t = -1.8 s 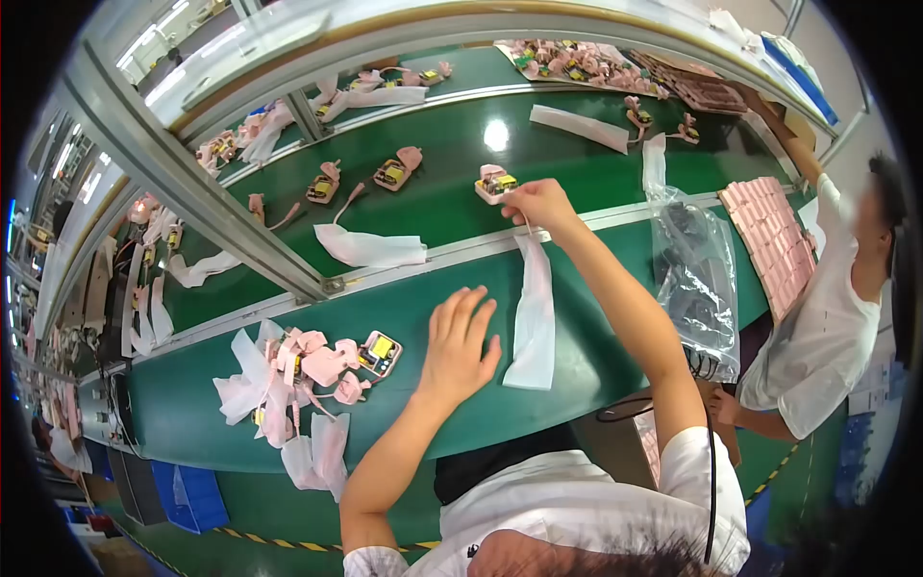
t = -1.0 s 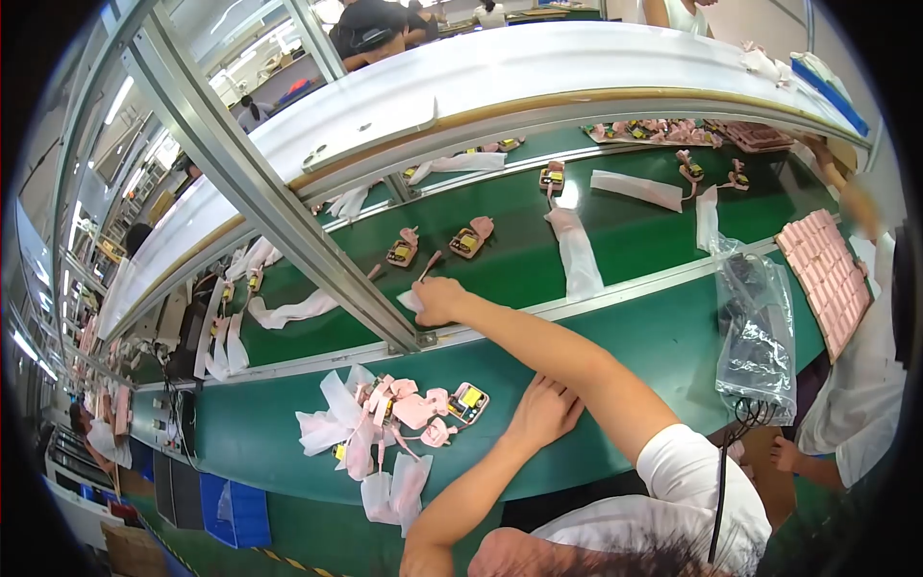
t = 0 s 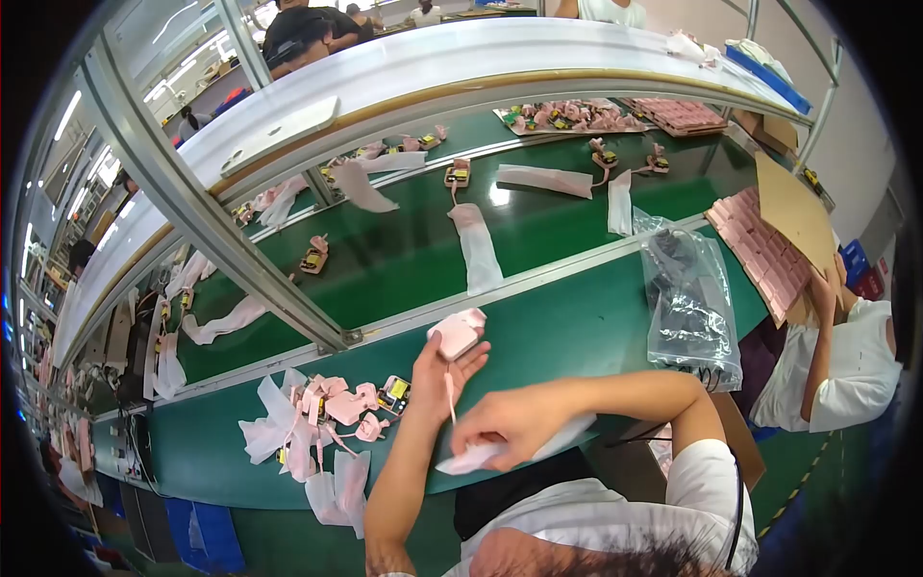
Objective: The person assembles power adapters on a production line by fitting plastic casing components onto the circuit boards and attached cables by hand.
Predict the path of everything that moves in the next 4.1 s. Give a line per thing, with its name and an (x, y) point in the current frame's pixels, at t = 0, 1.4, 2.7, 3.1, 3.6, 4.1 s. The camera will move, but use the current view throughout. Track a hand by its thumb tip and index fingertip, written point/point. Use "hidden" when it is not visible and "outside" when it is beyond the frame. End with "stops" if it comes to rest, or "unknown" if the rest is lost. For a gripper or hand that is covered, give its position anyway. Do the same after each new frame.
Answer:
pink power adapter with sleeved cable: (459, 335) (465, 366) (466, 368) (467, 370) (432, 341) (446, 362)
left hand: (436, 330)/(465, 322) (476, 355)/(475, 353) (479, 365)/(472, 359) (477, 364)/(475, 357) (443, 344)/(426, 319) (403, 349)/(444, 334)
right hand: (494, 464)/(463, 455) (487, 357)/(473, 334) (482, 363)/(468, 346) (480, 357)/(461, 344) (462, 389)/(443, 395) (480, 354)/(493, 373)

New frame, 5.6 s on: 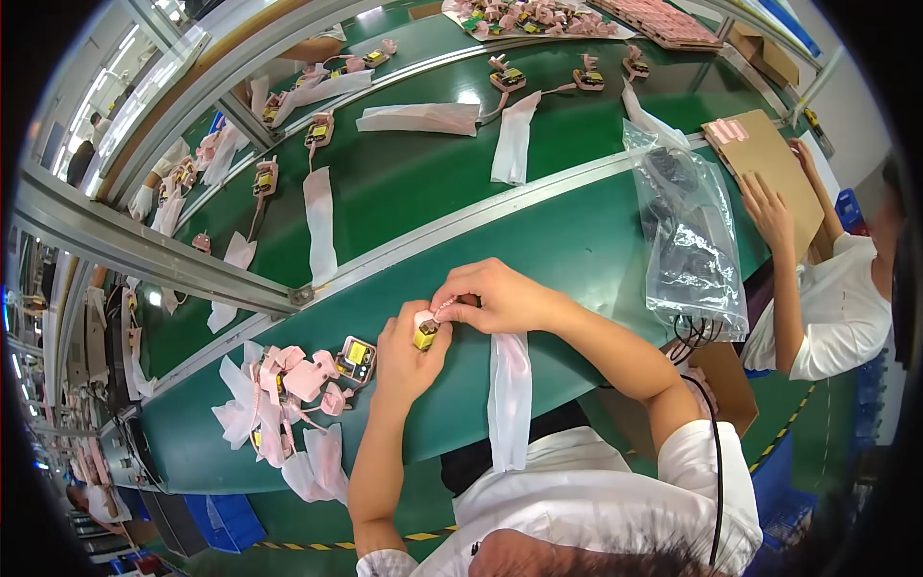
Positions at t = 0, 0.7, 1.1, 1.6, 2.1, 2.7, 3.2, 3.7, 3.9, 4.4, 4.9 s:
pink power adapter with sleeved cable: (425, 330) (436, 326) (440, 327) (448, 311) (436, 312) (430, 321) (262, 185) (261, 164) (244, 181) stops
pink power adapter with sleeved cable: (508, 78) (508, 78) (508, 78) (508, 78) (508, 78) (508, 78) (508, 78) (508, 78) (508, 78) (508, 78) (369, 124)
left hand: (447, 322)/(430, 309) (442, 330)/(431, 308) (443, 334)/(432, 304) (434, 329)/(428, 294) (428, 323)/(426, 288) (430, 324)/(427, 289) (484, 353)/(472, 328) (391, 306)/(365, 286) (385, 308)/(362, 287) (414, 309)/(405, 292) (406, 311)/(402, 298)
right hand: (447, 316)/(442, 310) (446, 322)/(465, 334) (444, 321)/(469, 332) (441, 303)/(449, 328) (435, 300)/(456, 325) (433, 298)/(448, 327) (358, 174)/(374, 189) (294, 168)/(308, 170) (296, 166)/(304, 161) (293, 226)/(290, 202) (374, 158)/(392, 148)

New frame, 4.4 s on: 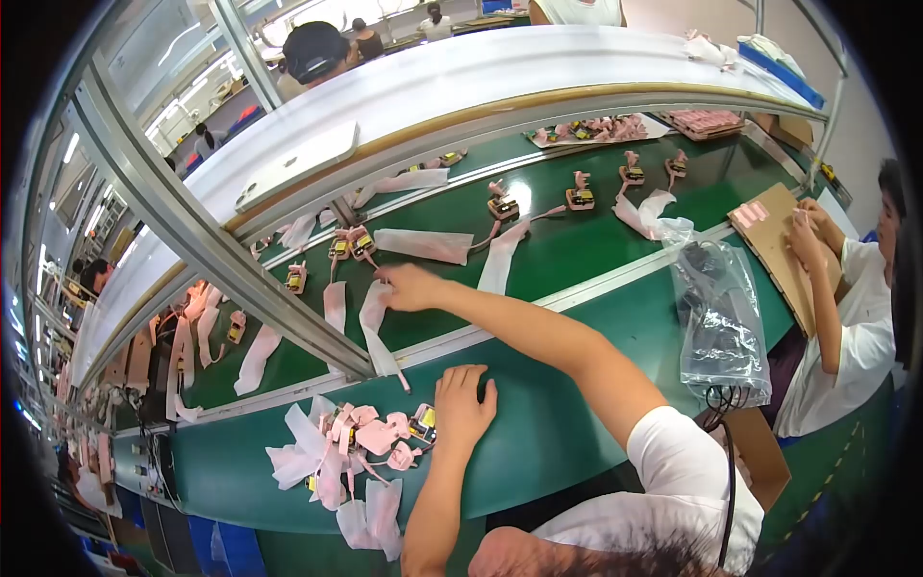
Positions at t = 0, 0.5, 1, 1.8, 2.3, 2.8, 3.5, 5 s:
pink power adapter with sleeved cable: (503, 206) (480, 220) (529, 373) (510, 388) (505, 399) (510, 408) stops
left hand: (489, 382)/(483, 367) (485, 381)/(483, 371) (491, 379)/(482, 396) (518, 386)/(509, 379) (515, 394)/(514, 383) (515, 395)/(518, 387) (528, 401)/(516, 390) (524, 404)/(509, 396)
right hand: (382, 300)/(378, 279) (462, 252)/(475, 245) (521, 473)/(526, 451) (516, 367)/(513, 339) (533, 387)/(512, 351) (531, 379)/(519, 373) (526, 386)/(510, 371) (537, 401)/(510, 372)

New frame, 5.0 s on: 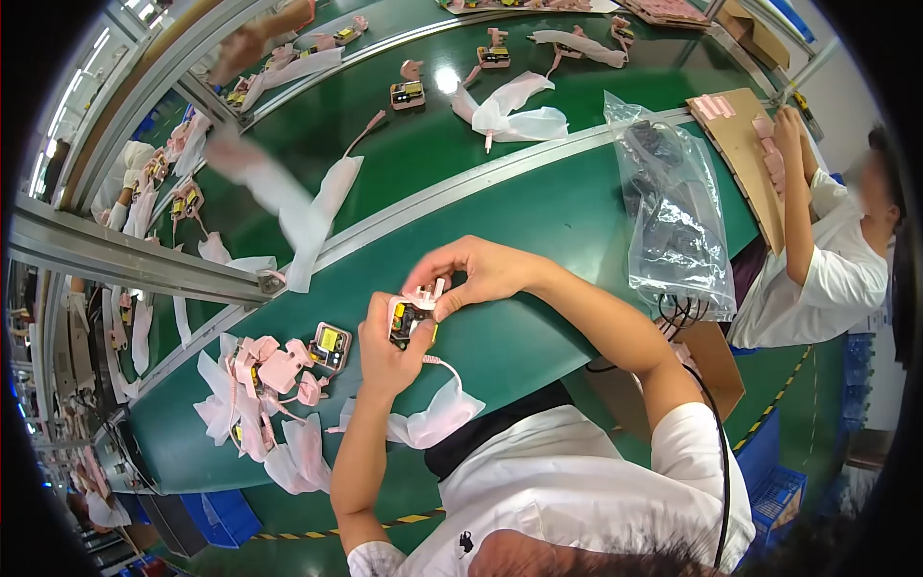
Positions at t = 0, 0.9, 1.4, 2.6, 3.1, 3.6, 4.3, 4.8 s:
left hand: (427, 318)/(409, 310) (343, 308)/(403, 293) (421, 317)/(414, 284) (418, 315)/(414, 304) (416, 316)/(407, 302) (421, 322)/(418, 311) (420, 317)/(412, 298) (422, 322)/(410, 300)
right hand: (439, 317)/(404, 280) (452, 304)/(459, 310) (441, 287)/(441, 281) (438, 306)/(413, 301) (434, 313)/(418, 305) (446, 309)/(422, 303) (429, 308)/(433, 302) (422, 314)/(445, 333)

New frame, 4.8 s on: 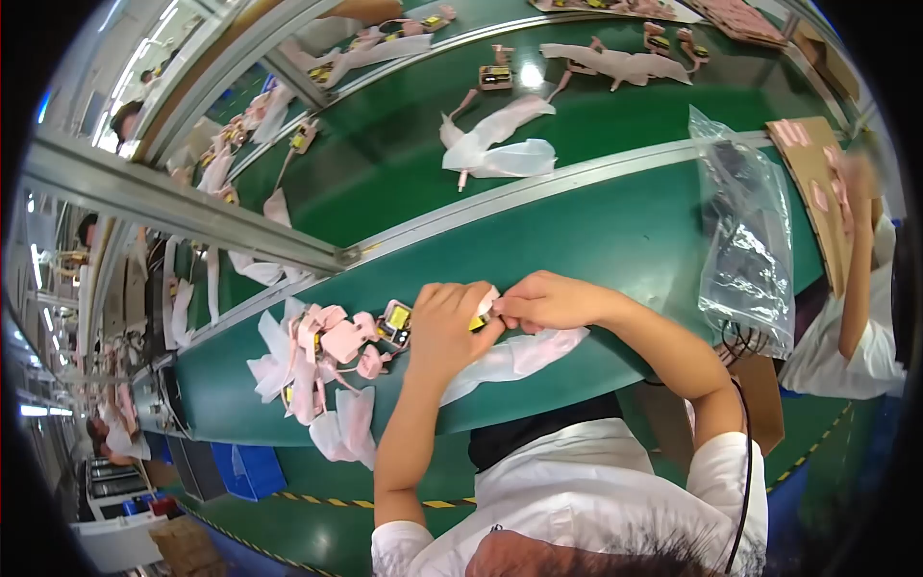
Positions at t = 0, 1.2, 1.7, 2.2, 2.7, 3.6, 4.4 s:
left hand: (494, 313)/(487, 290) (499, 304)/(490, 276) (491, 308)/(491, 277) (488, 309)/(486, 277) (494, 307)/(485, 270) (478, 309)/(480, 272) (480, 296)/(483, 263)
right hand: (496, 306)/(515, 327) (496, 293)/(518, 317) (497, 288)/(517, 305) (497, 290)/(517, 311) (499, 289)/(506, 312) (486, 298)/(511, 323) (494, 286)/(517, 309)

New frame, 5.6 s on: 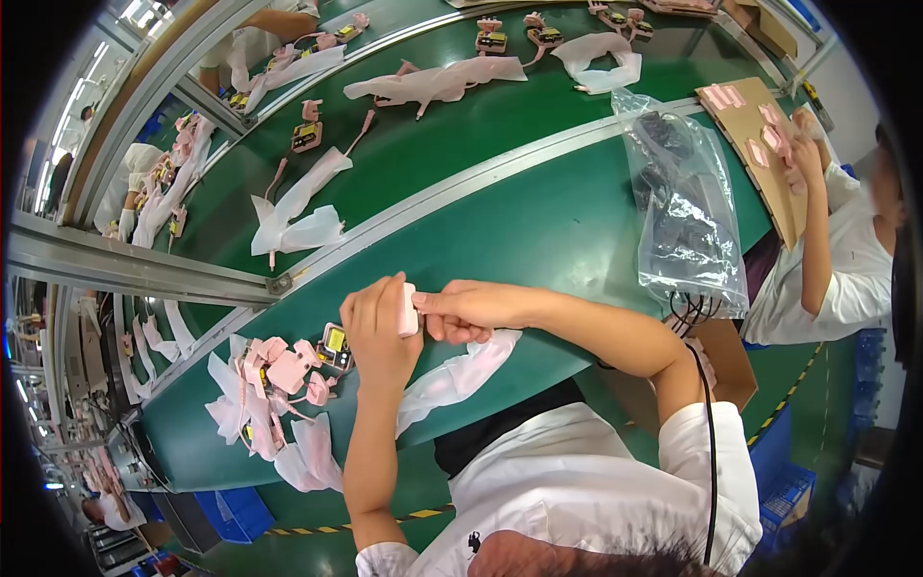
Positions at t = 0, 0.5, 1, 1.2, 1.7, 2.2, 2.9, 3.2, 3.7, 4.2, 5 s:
left hand: (408, 308)/(400, 276) (413, 313)/(402, 280) (412, 314)/(401, 284) (414, 315)/(402, 286) (420, 312)/(406, 287) (423, 312)/(408, 291) (427, 312)/(411, 299) (430, 315)/(412, 297) (417, 316)/(408, 288) (403, 300)/(396, 276) (415, 305)/(411, 282)
right hand: (415, 298)/(446, 334) (423, 306)/(439, 325) (420, 308)/(433, 318) (418, 309)/(435, 319) (414, 298)/(435, 321) (415, 306)/(425, 317) (412, 299)/(426, 312) (412, 297)/(434, 321) (426, 307)/(439, 316) (419, 302)/(438, 309) (423, 331)/(442, 327)

